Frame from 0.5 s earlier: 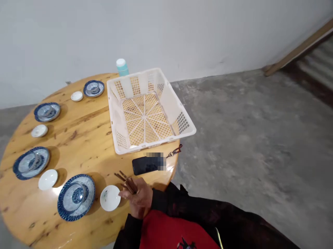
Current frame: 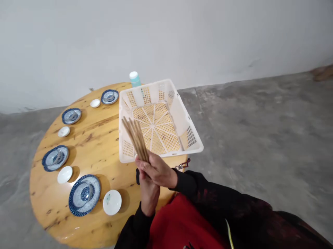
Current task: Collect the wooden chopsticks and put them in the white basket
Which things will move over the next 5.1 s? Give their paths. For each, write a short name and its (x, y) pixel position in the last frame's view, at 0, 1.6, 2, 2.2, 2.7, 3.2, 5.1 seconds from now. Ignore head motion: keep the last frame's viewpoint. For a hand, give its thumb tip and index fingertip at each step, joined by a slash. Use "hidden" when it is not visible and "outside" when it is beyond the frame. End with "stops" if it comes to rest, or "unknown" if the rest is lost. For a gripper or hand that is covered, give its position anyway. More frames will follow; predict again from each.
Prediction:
bundle of wooden chopsticks: (139, 145) (144, 168) (143, 165) (149, 119) (171, 127) (173, 130) (174, 131)
left hand: (160, 171)/(155, 165) (127, 170)/(136, 170) (130, 168)/(138, 166) (122, 174)/(135, 168) (117, 198)/(127, 191) (119, 191)/(127, 185) (118, 194)/(124, 189)
right hand: (135, 163)/(138, 164) (117, 185)/(126, 188) (119, 180)/(129, 184) (132, 125)/(144, 133) (167, 127)/(167, 131) (170, 133)/(173, 132) (174, 134)/(175, 128)

